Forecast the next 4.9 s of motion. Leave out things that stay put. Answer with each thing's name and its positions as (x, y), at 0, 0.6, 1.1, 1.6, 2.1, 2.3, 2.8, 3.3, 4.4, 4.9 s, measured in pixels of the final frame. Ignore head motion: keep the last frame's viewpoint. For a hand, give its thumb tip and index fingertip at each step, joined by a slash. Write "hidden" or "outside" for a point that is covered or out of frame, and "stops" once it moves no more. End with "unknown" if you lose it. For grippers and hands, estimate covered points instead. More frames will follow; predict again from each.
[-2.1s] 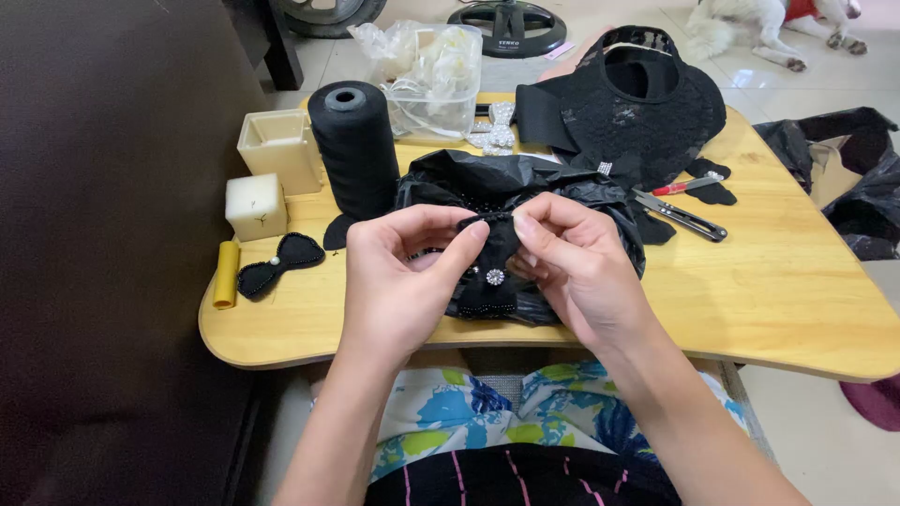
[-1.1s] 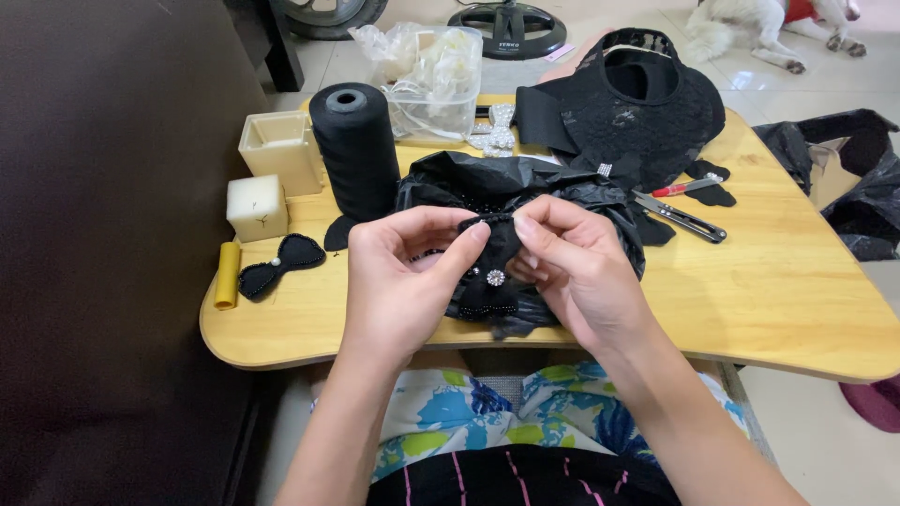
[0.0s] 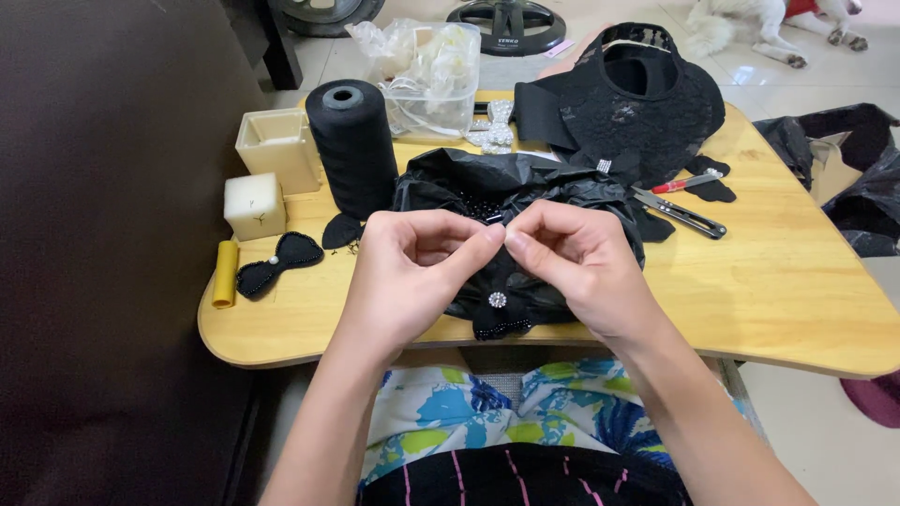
black beaded bow with rhinestone center: (498, 298) (491, 303) (471, 297) (459, 289) (462, 283) (488, 291) (466, 286) (463, 285) (465, 287) (470, 283)
left hand: (498, 235)/(502, 234) (489, 253)/(488, 244) (469, 243)/(473, 242) (458, 236)/(467, 241) (456, 228)/(465, 238) (492, 232)/(498, 244) (468, 232)/(474, 242) (457, 226)/(465, 239) (466, 233)/(472, 243) (472, 228)/(475, 238)
right hand: (507, 232)/(500, 249) (500, 242)/(491, 263) (539, 243)/(493, 267) (511, 226)/(540, 275) (529, 216)/(565, 271) (508, 219)/(539, 276) (538, 208)/(565, 263) (535, 209)/(564, 264) (544, 205)/(514, 203) (508, 235)/(510, 252)

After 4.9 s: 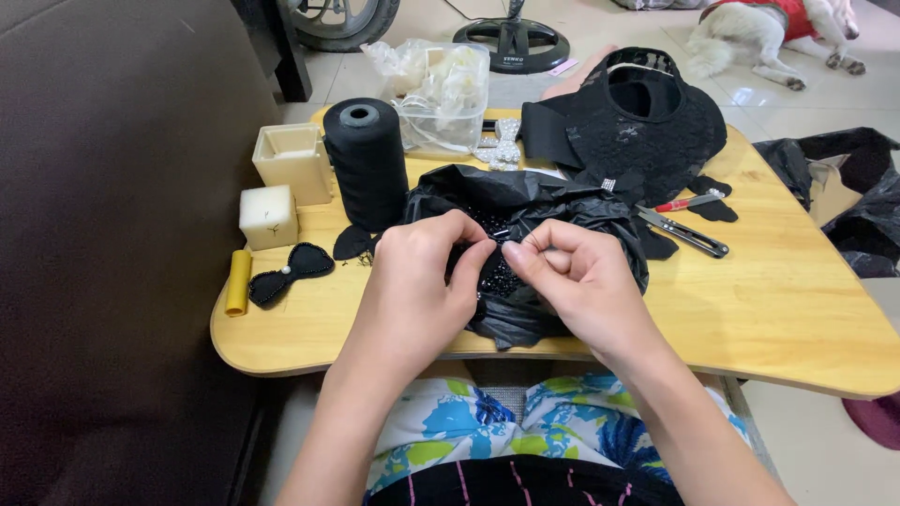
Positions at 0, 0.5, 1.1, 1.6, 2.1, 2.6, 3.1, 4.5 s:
black beaded bow with rhinestone center: (481, 295) (484, 297) (511, 306) (516, 308) (514, 310) (522, 305) stops
left hand: (483, 242)/(487, 251) (489, 237)/(498, 247) (508, 251)/(511, 254) (505, 254)/(510, 258) (503, 257)/(512, 262) (499, 254)/(507, 256) (497, 254)/(505, 255) (499, 260)/(509, 261)
right hand: (517, 248)/(519, 265) (507, 245)/(519, 299) (517, 242)/(558, 283) (518, 242)/(557, 279) (518, 246)/(565, 280) (524, 239)/(567, 276) (527, 238)/(570, 275) (526, 246)/(576, 280)

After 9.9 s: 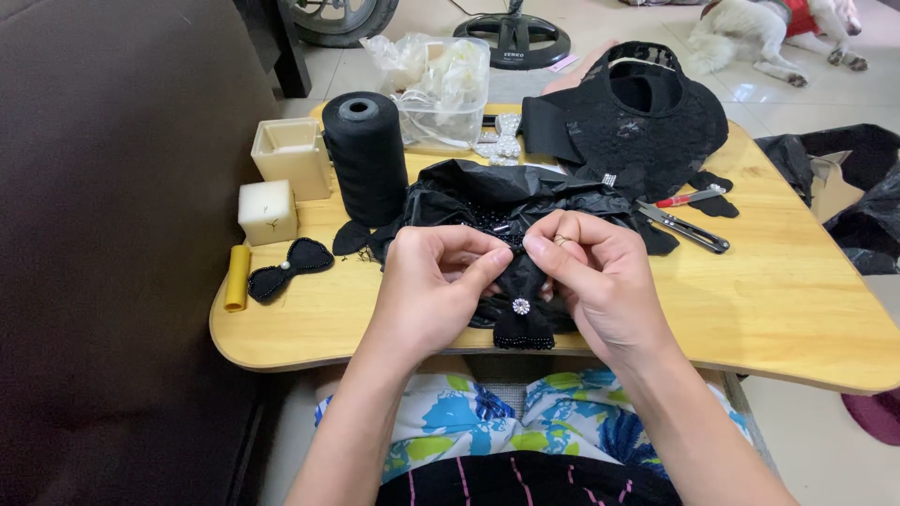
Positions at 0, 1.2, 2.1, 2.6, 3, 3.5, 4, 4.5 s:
black beaded bow with rhinestone center: (520, 305) (533, 325) (493, 314) (455, 293) (399, 268) (389, 267) (402, 277) (399, 265)
left hand: (500, 257)/(512, 250) (531, 269)/(532, 278) (499, 263)/(505, 271) (460, 240)/(462, 250) (392, 214)/(398, 230) (381, 214)/(388, 233) (396, 229)/(401, 249) (395, 213)/(392, 224)
right hand: (529, 241)/(576, 276) (537, 227)/(554, 269) (576, 199)/(566, 238) (587, 197)/(557, 216) (599, 197)/(577, 223) (588, 239)/(583, 248) (660, 189)/(654, 192) (589, 200)/(593, 220)

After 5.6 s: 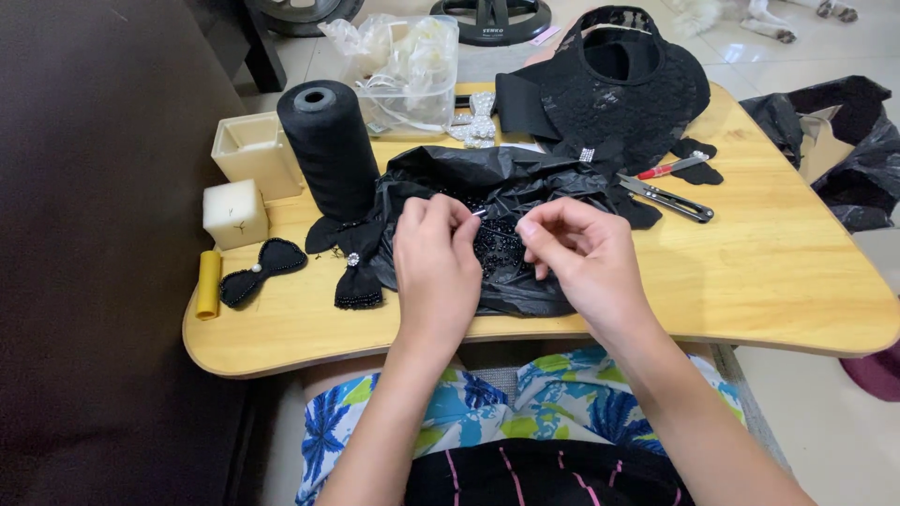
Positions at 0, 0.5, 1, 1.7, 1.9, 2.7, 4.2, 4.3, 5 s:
sewing needle with black thread: (512, 215) (493, 221) (493, 220) (512, 220) (511, 218) (515, 215) (494, 227) stops
left hand: (472, 219)/(464, 227) (485, 206)/(495, 202) (487, 207)/(493, 200) (500, 245)/(484, 246) (495, 242)/(483, 249) (499, 237)/(492, 229) (480, 211)/(490, 212) stops
right hand: (521, 223)/(518, 227) (506, 235)/(495, 223) (507, 237)/(497, 223) (524, 226)/(518, 215) (526, 224)/(519, 215) (526, 224)/(521, 215) (508, 241)/(503, 231) stops

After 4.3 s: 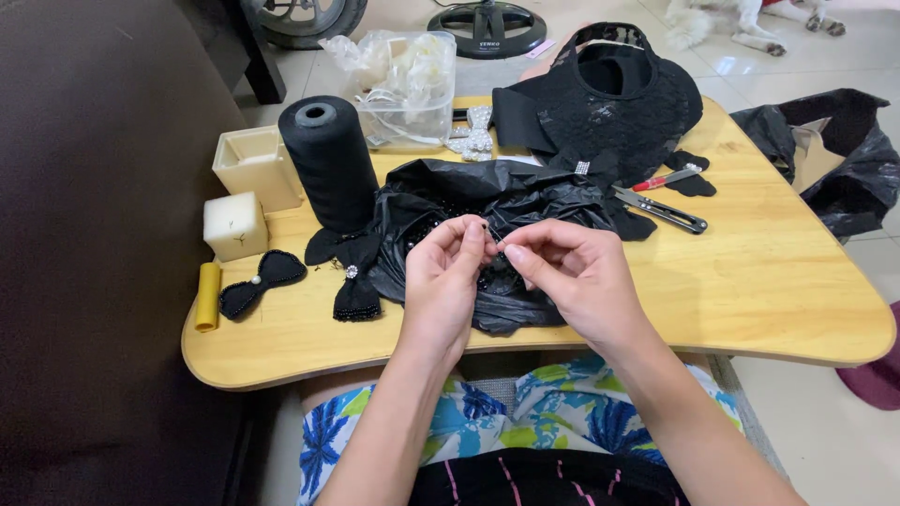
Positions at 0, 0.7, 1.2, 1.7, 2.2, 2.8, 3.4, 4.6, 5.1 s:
black beaded bow with rhinestone center: (352, 271) (352, 271) (352, 271) (352, 271) (352, 271) (352, 271) hidden (459, 316) (493, 323)
left hand: (478, 221)/(488, 222) (481, 223)/(489, 219) (486, 224)/(490, 217) (481, 225)/(475, 203) (481, 224)/(479, 205) (510, 236)/(489, 198) (419, 232)/(414, 185) (487, 240)/(498, 224) (504, 280)/(501, 262)
right hand: (506, 250)/(501, 242) (508, 253)/(501, 242) (508, 252)/(503, 244) (507, 254)/(500, 244) (506, 253)/(501, 244) (512, 238)/(521, 220) (605, 145)/(581, 152) (496, 233)/(495, 259) (507, 232)/(507, 254)

